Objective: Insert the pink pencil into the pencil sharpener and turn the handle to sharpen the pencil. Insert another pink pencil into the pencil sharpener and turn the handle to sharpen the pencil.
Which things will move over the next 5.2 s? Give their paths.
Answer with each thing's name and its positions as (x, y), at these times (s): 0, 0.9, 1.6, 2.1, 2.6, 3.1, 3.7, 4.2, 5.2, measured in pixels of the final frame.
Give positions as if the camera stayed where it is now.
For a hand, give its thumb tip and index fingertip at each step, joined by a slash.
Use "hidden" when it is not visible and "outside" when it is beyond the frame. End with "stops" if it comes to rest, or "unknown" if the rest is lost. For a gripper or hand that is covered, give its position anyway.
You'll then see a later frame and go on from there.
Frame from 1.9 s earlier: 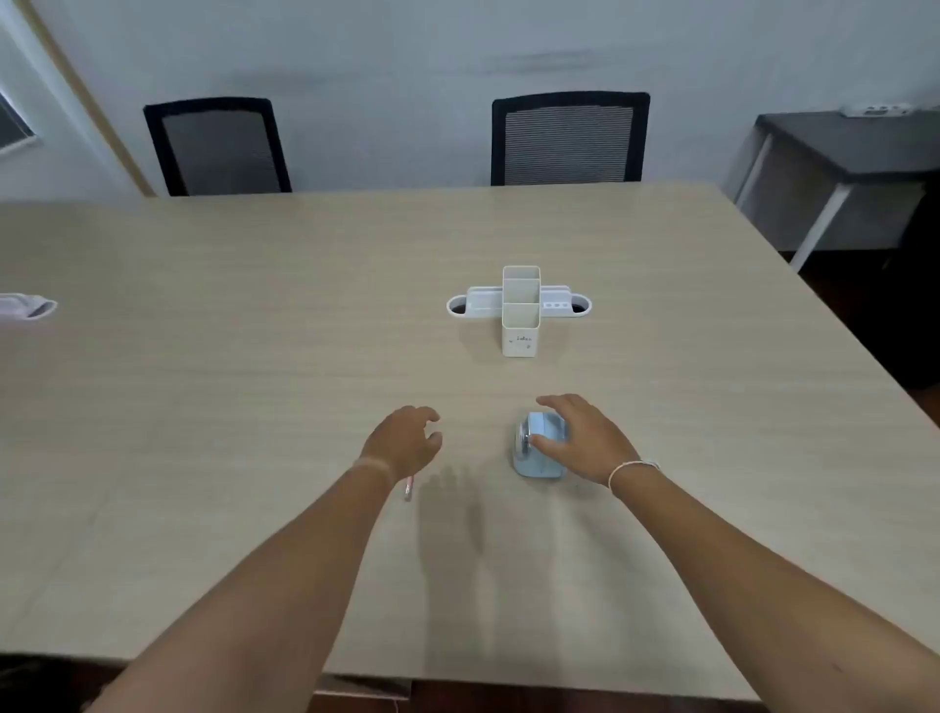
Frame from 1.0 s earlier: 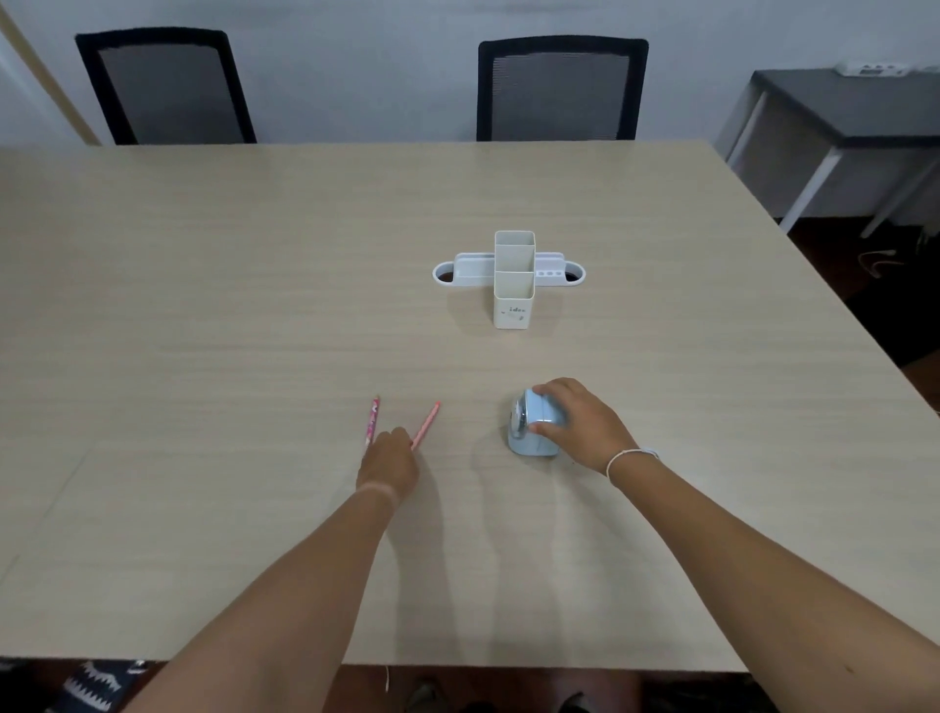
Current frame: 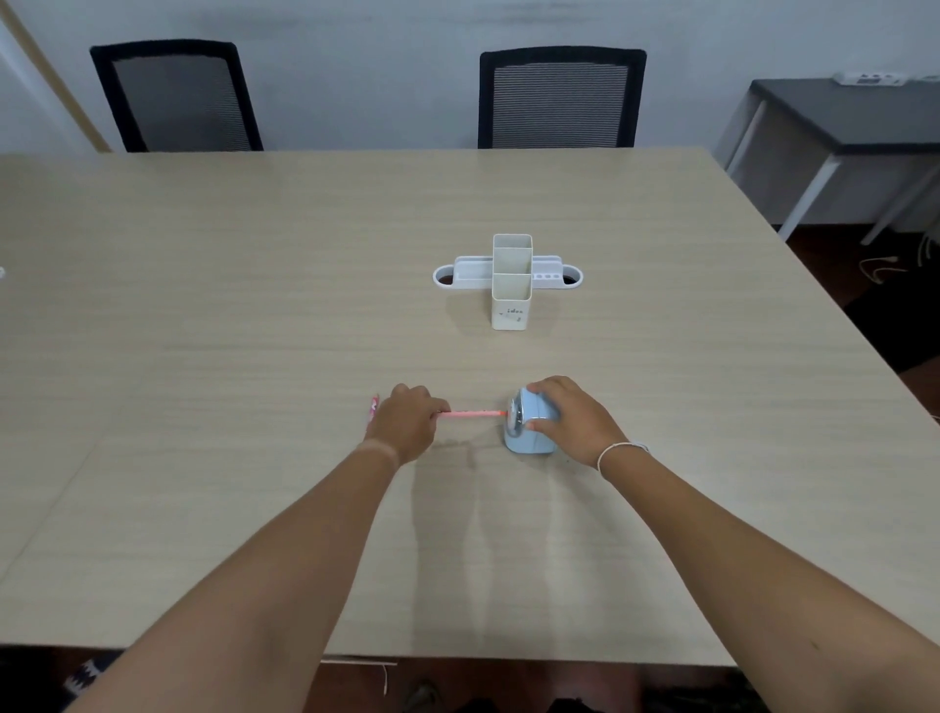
plain pink pencil: (458, 415) (458, 410) (456, 416) (460, 414) (473, 414) (475, 413) (491, 411) (502, 411) (466, 407)
light blue crank pencil sharpener: (530, 420) (530, 422) (530, 421) (532, 420) (531, 421) (531, 421) (532, 420) (532, 420) (551, 418)
left hand: (429, 408)/(446, 407) (428, 400)/(448, 403) (420, 412)/(450, 414) (420, 411)/(450, 414) (446, 410)/(470, 410) (444, 410)/(470, 406) (464, 410)/(485, 418) (495, 408)/(508, 394) (560, 437)/(537, 387)
right hand: (530, 418)/(529, 387) (531, 419)/(530, 387) (528, 419)/(529, 387) (531, 418)/(529, 386) (530, 419)/(529, 387) (529, 419)/(530, 386) (527, 419)/(531, 385) (525, 420)/(530, 386) (590, 435)/(580, 423)

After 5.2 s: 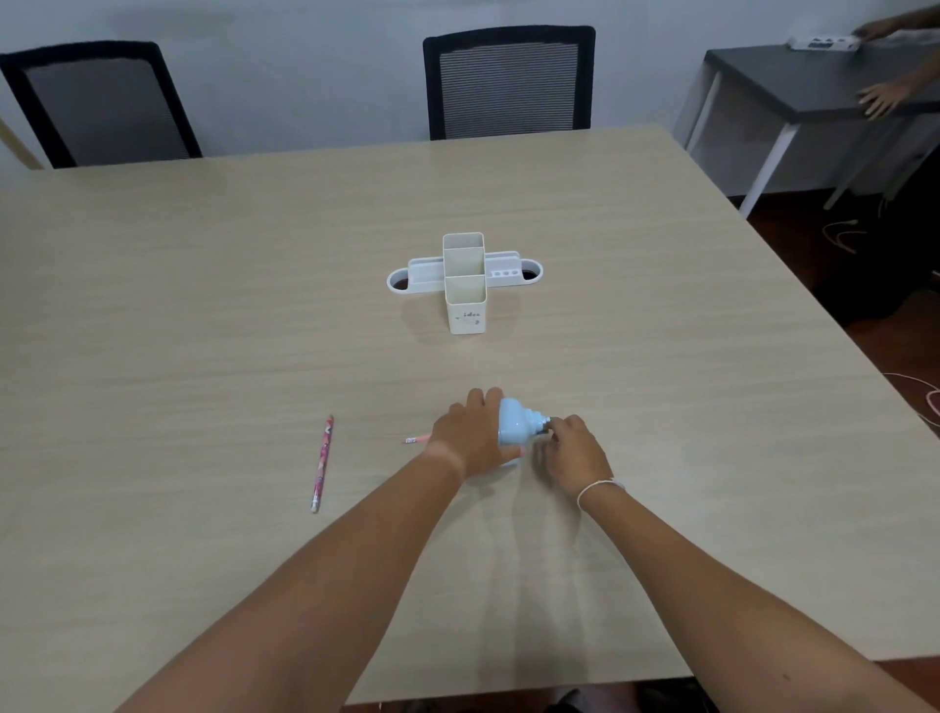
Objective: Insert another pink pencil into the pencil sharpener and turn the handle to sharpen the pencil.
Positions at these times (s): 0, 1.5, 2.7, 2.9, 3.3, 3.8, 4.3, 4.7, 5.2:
left hand: (521, 448)/(496, 396) (510, 453)/(503, 397) (507, 453)/(498, 397) stops
right hand: (554, 442)/(545, 428) (549, 411)/(544, 424) (548, 421)/(544, 427) (551, 458)/(547, 466) (554, 392)/(546, 397) (556, 464)/(553, 472) (550, 449)/(547, 458) (555, 389)/(546, 397) (554, 449)/(552, 463)

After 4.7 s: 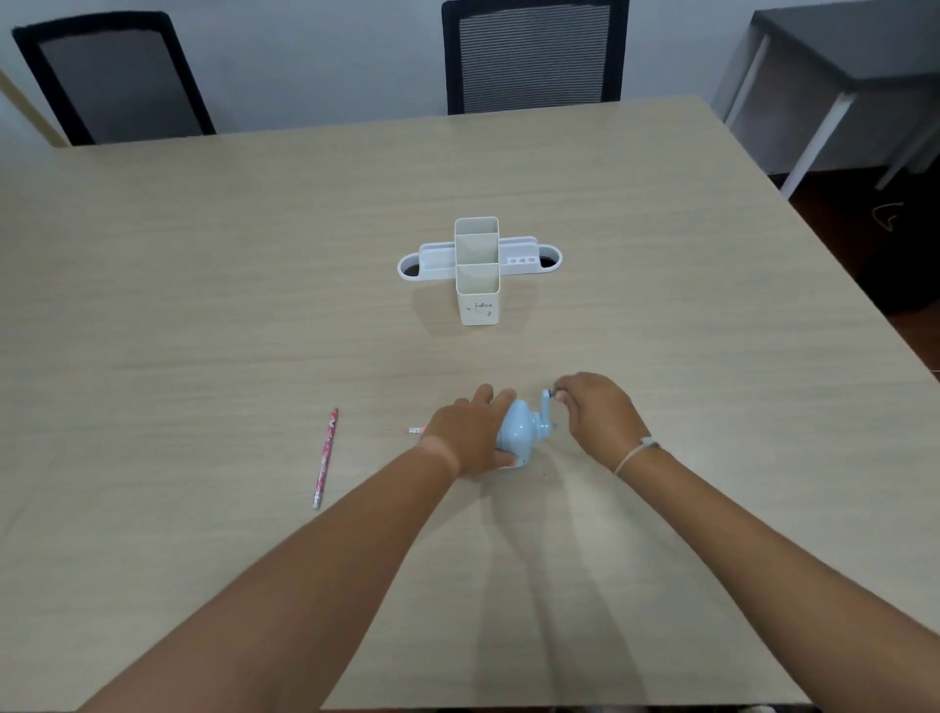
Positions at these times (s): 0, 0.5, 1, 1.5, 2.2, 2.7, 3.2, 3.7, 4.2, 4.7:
plain pink pencil: (417, 431) (417, 431) (417, 431) (417, 431) (417, 431) (417, 431) (417, 431) (417, 431) (434, 431) (450, 432)
light blue crank pencil sharpener: (515, 431) (514, 433) (514, 433) (515, 431) (515, 434) (515, 435) (516, 435) (517, 435) (499, 434) (488, 438)
left hand: (516, 457)/(510, 393) (511, 457)/(510, 393) (513, 458)/(509, 393) (515, 455)/(510, 391) (511, 458)/(514, 393) (511, 458)/(510, 396) (512, 459)/(513, 394) (510, 461)/(511, 398) (477, 453)/(487, 371) (445, 423)/(443, 434)
right hand: (569, 391)/(560, 398) (566, 455)/(563, 469) (566, 447)/(559, 452) (570, 390)/(561, 395) (572, 392)/(562, 398) (567, 467)/(567, 481) (569, 404)/(558, 400) (567, 461)/(564, 470) (502, 420)/(493, 380) (473, 455)/(469, 395)

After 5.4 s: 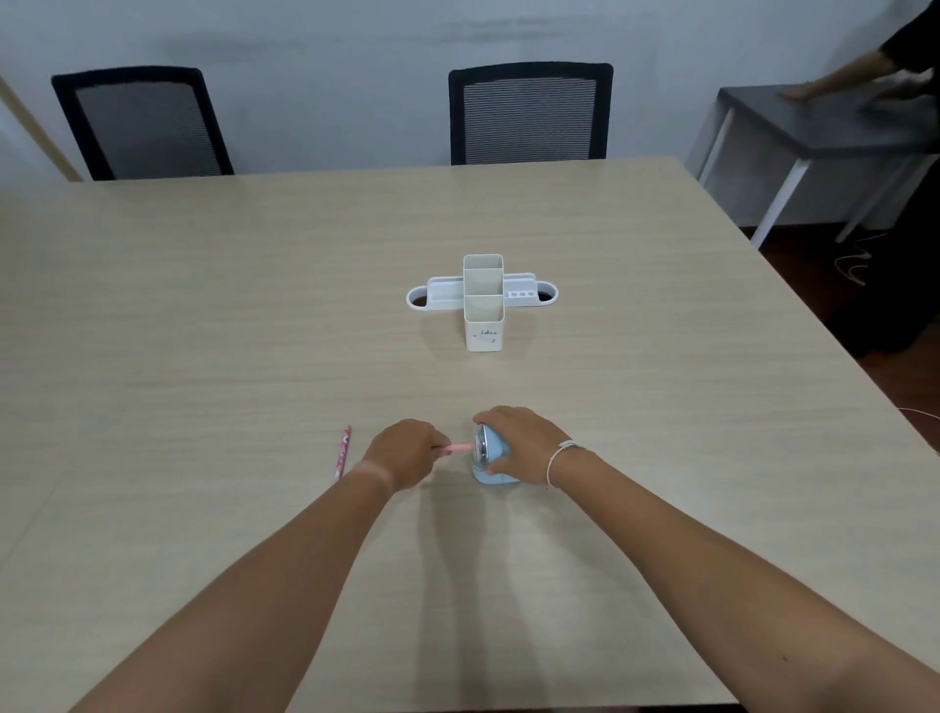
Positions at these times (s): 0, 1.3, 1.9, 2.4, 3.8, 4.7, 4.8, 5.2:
plain pink pencil: (457, 448) (430, 449) (425, 449) (440, 446) (477, 444) (446, 442) stops
light blue crank pencil sharpener: (495, 453) (508, 450) (508, 451) (507, 450) (508, 451) (535, 448) stops
left hand: (436, 442)/(433, 459) (424, 471)/(442, 470) (404, 456)/(416, 457) (416, 440)/(431, 440) (471, 439)/(481, 443) (531, 473)/(530, 410) (528, 470)/(524, 416) (525, 473)/(518, 420)
right hand: (486, 468)/(476, 416) (499, 464)/(491, 413) (502, 465)/(490, 414) (503, 465)/(491, 414) (499, 464)/(490, 413) (566, 475)/(560, 485) (559, 479)/(556, 486) (569, 455)/(568, 465)

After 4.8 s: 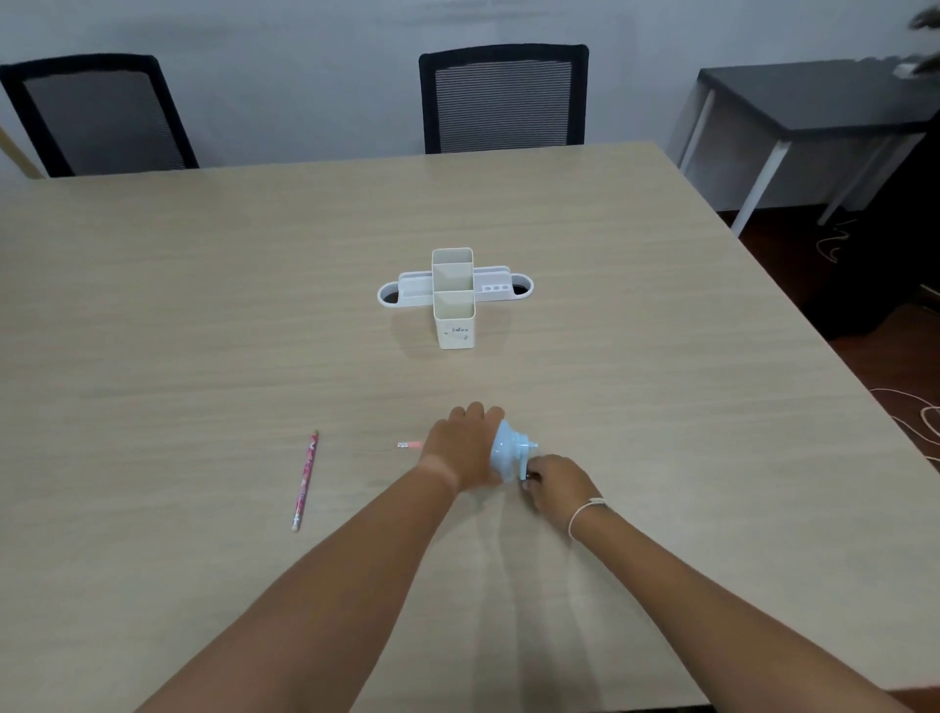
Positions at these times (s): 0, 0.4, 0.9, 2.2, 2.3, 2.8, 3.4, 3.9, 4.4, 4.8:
right hand: (531, 480)/(529, 487) (539, 457)/(538, 467) (537, 423)/(531, 421) (533, 436)/(531, 444) (535, 467)/(534, 477) (538, 484)/(530, 491) (535, 411)/(530, 418) (531, 467)/(531, 480) (537, 453)/(547, 471) (533, 449)/(543, 461)

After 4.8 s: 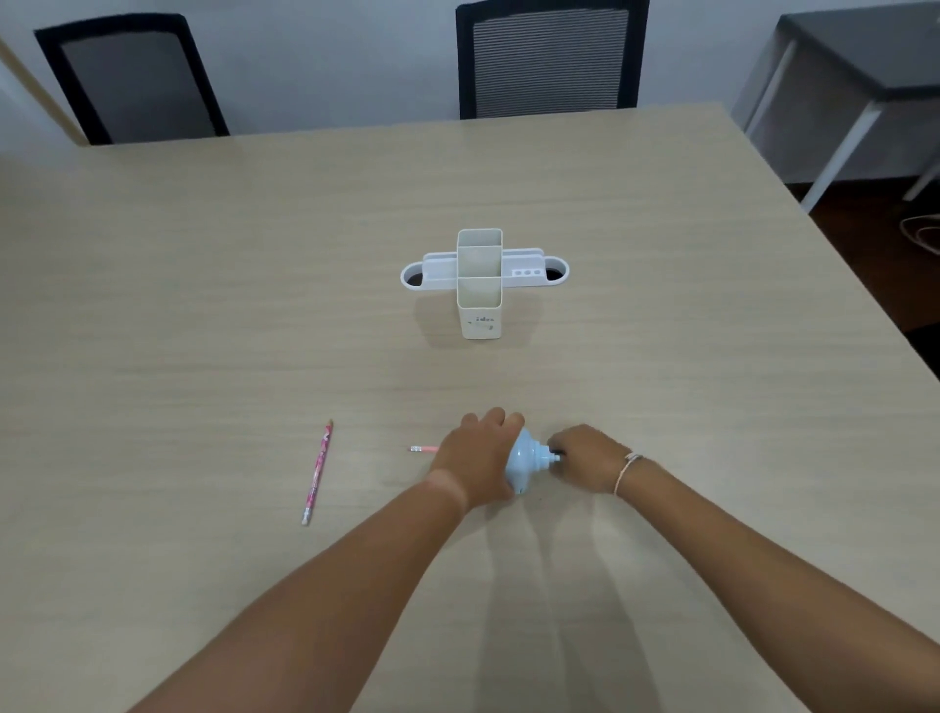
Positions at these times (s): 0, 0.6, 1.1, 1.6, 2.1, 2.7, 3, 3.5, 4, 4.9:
light blue crank pencil sharpener: (520, 459) (521, 461) (521, 460) (520, 459) (521, 460) (521, 460) (522, 459) (520, 461) (494, 463) (485, 469)
left hand: (513, 484)/(515, 428) (511, 485)/(512, 429) (510, 484)/(512, 425) (516, 486)/(514, 425) (515, 487)/(512, 426) (516, 487)/(514, 425) (512, 486)/(512, 427) (510, 486)/(513, 421) (455, 478)/(454, 418) (418, 455)/(401, 475)
right hand: (557, 456)/(567, 472) (560, 493)/(570, 514) (560, 499)/(576, 513) (561, 502)/(570, 518) (564, 491)/(569, 507) (562, 476)/(574, 492) (553, 420)/(548, 430) (557, 495)/(556, 518) (490, 474)/(482, 408) (472, 486)/(467, 422)

